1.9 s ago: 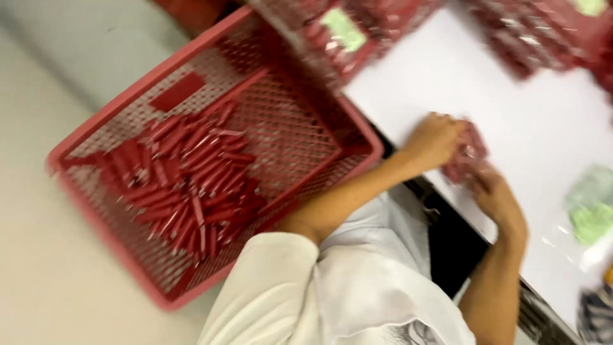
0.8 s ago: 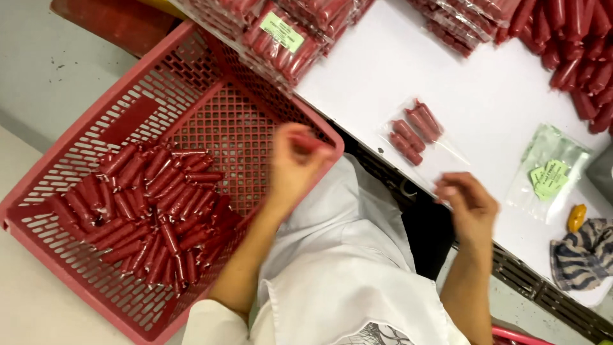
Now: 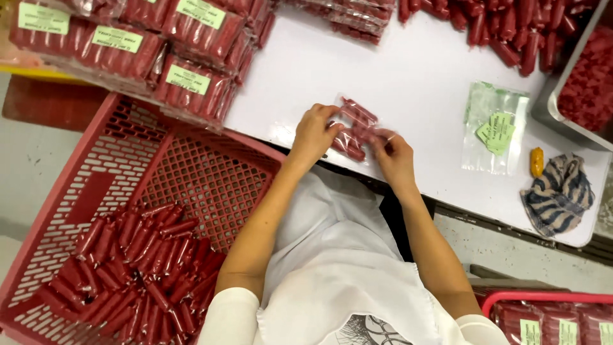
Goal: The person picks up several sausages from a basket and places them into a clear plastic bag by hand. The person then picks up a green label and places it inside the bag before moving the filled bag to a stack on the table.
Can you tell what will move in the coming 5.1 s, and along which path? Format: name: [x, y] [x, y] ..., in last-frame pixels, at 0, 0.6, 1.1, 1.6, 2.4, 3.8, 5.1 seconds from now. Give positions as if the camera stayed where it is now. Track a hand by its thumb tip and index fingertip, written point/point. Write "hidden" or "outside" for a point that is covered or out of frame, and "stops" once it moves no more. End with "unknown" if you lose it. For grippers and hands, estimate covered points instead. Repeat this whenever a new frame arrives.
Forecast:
clear plastic sausage bag: [356, 130] [354, 127] [352, 129] [347, 130] [357, 121] [357, 132] [369, 161]
bunch of red sausages: [352, 128] [349, 123] [351, 125] [347, 125] [361, 116] [353, 125] [368, 167]
single red sausage: [369, 135] [350, 125] [351, 123] [347, 126] [360, 112] [353, 125] hidden
green paper label: hidden hidden hidden hidden hidden [368, 149] [367, 163]
left hand: [342, 127]/[339, 112] [346, 124]/[343, 106] [361, 160]/[368, 144] [353, 172]/[355, 154] [386, 134]/[379, 118] [380, 171]/[380, 172] [399, 129]/[394, 125]
right hand: [370, 137]/[374, 131] [368, 152]/[366, 150] [380, 154]/[381, 144] [357, 156]/[362, 123] [391, 170]/[396, 154] [369, 159]/[369, 164] [415, 173]/[414, 168]

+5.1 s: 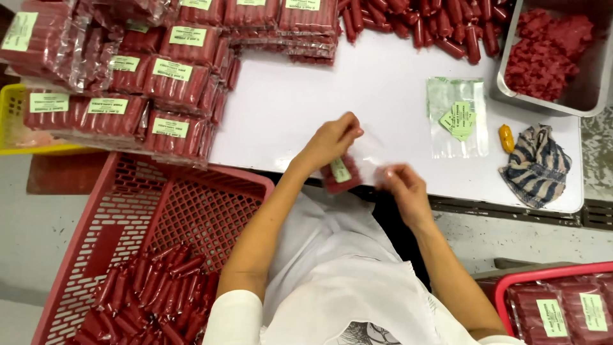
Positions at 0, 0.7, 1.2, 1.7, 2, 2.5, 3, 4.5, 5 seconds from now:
clear plastic sausage bag: [345, 169] [324, 171] [325, 152] [311, 151] [323, 147] [189, 141] [173, 126] [171, 132] [171, 132]
bunch of red sausages: [340, 173] [324, 167] [328, 158] [314, 151] [326, 146] [196, 141] [175, 129] hidden hidden
green paper label: [340, 171] hidden hidden hidden hidden [193, 136] [169, 119] [172, 126] [172, 126]
clear plastic sausage bag: hidden hidden hidden hidden hidden hidden hidden [328, 172] outside
left hand: [360, 134]/[356, 131] [319, 184]/[320, 185] [318, 141]/[309, 139] [300, 129]/[286, 109] [316, 159]/[309, 139] [191, 141]/[155, 126] [211, 127]/[182, 118] [326, 185]/[320, 188] outside
right hand: [387, 171]/[385, 167] [346, 182]/[345, 183] [375, 177]/[372, 174] [328, 152]/[317, 140] [335, 156]/[337, 134] [216, 143]/[226, 128] [332, 174]/[326, 169] [344, 184]/[341, 178] [182, 313]/[179, 308]

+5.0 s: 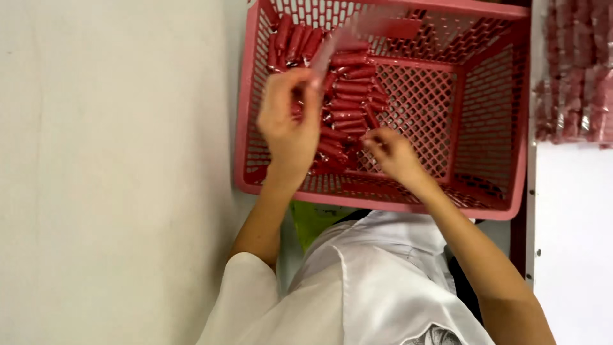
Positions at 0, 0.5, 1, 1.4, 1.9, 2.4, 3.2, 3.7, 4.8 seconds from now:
clear plastic sausage bag: [345, 40] [246, 36] [258, 37] [285, 45] [288, 73] [305, 28] [565, 204] [586, 207] [591, 253]
bunch of red sausages: hidden hidden hidden hidden [379, 105] [383, 114] outside [599, 272] [577, 247]
left hand: [316, 77]/[313, 73] [241, 66]/[241, 60] [239, 60]/[237, 54] [240, 57]/[237, 52] [267, 71]/[265, 70] [323, 62]/[323, 59] [561, 255]/[561, 254] [605, 263]/[609, 264] [571, 231]/[578, 228]
right hand: [364, 141]/[366, 136] [342, 150]/[330, 141] [325, 131]/[309, 118] [305, 151]/[295, 146] [370, 122]/[374, 114] [371, 122]/[378, 111] outside [600, 280]/[611, 278] [579, 262]/[591, 260]

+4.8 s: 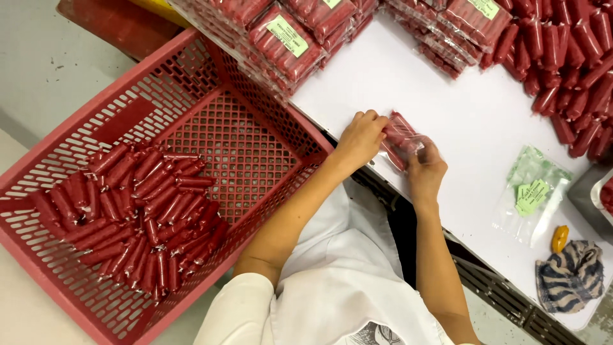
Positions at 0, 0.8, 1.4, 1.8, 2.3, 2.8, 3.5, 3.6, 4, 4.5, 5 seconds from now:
single red sausage: hidden hidden [149, 173] [328, 166] [443, 197] [405, 148] [395, 130] [394, 129] [390, 139] [391, 134] [397, 128]
left hand: [383, 135]/[385, 129] [346, 143]/[358, 133] [156, 180]/[156, 181] [327, 176]/[327, 160] [429, 198]/[440, 180] [378, 133]/[385, 117] [415, 178]/[427, 140] [413, 159]/[425, 142] [371, 186]/[374, 179] [396, 174]/[401, 162] [412, 147]/[416, 140]
right hand: [410, 149]/[414, 140] [416, 168]/[403, 147] [449, 171]/[451, 167] [417, 195]/[422, 181] [458, 211]/[462, 201] [412, 158]/[415, 148] [421, 165]/[443, 148] [411, 150]/[420, 133] [380, 166]/[402, 141] [395, 159]/[408, 138] [413, 183]/[413, 186]

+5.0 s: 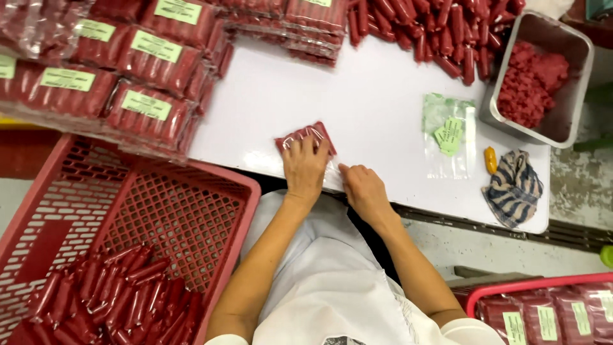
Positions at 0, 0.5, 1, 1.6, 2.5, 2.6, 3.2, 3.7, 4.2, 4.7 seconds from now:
clear plastic sausage bag: [306, 147] [309, 147] [306, 152] [307, 157] [313, 154] [313, 154] [326, 152] [307, 160] [315, 146] [218, 145]
bunch of red sausages: [306, 141] [307, 143] [304, 146] [304, 151] [307, 149] [304, 147] [328, 157] [307, 160] [316, 146] [219, 147]
single red sausage: [306, 137] [307, 143] [304, 146] [304, 150] hidden hidden hidden hidden hidden hidden
green paper label: [450, 132] [450, 132] [463, 134] [319, 161] [314, 154] hidden hidden hidden hidden [214, 134]
left hand: [325, 149]/[324, 141] [323, 182]/[329, 173] [325, 191]/[322, 190] [338, 188]/[337, 188] [351, 165]/[356, 159] [353, 154]/[351, 149] [314, 155]/[307, 155] [305, 142]/[297, 129] [299, 161]/[298, 140] [188, 141]/[160, 122]
right hand: [346, 177]/[347, 179] [448, 139]/[465, 125] [463, 142]/[468, 141] [323, 165]/[323, 175] [326, 203]/[320, 193] [341, 196]/[333, 192] [335, 151]/[338, 149] [319, 164]/[313, 152] [328, 157]/[329, 126] [237, 155]/[237, 122]

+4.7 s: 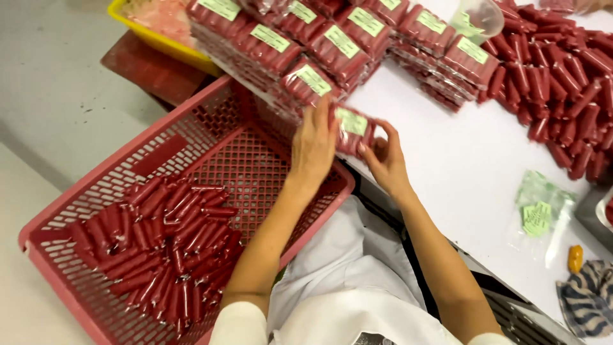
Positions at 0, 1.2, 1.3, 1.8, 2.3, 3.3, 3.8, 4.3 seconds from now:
clear plastic sausage bag: [351, 131] [310, 81] stops
bunch of red sausages: [351, 133] [310, 83] stops
green paper label: [351, 122] [313, 74] stops
pink plastic basket: [184, 218] [184, 218] [184, 218] [184, 218] [219, 204] [215, 189] [206, 190] [187, 212]
left hand: [339, 117]/[330, 93] [246, 203]/[235, 179] [210, 230]/[197, 204] [280, 226]/[265, 219] [319, 222]/[307, 214] [322, 209]/[307, 207] [317, 200]/[295, 211] [62, 293]/[19, 277]
right hand: [360, 146]/[374, 120] [357, 159]/[353, 153] [356, 160]/[351, 154] [354, 152]/[348, 148] [350, 151]/[345, 146] [351, 149]/[344, 144] [347, 156]/[339, 155] [315, 169]/[315, 180]

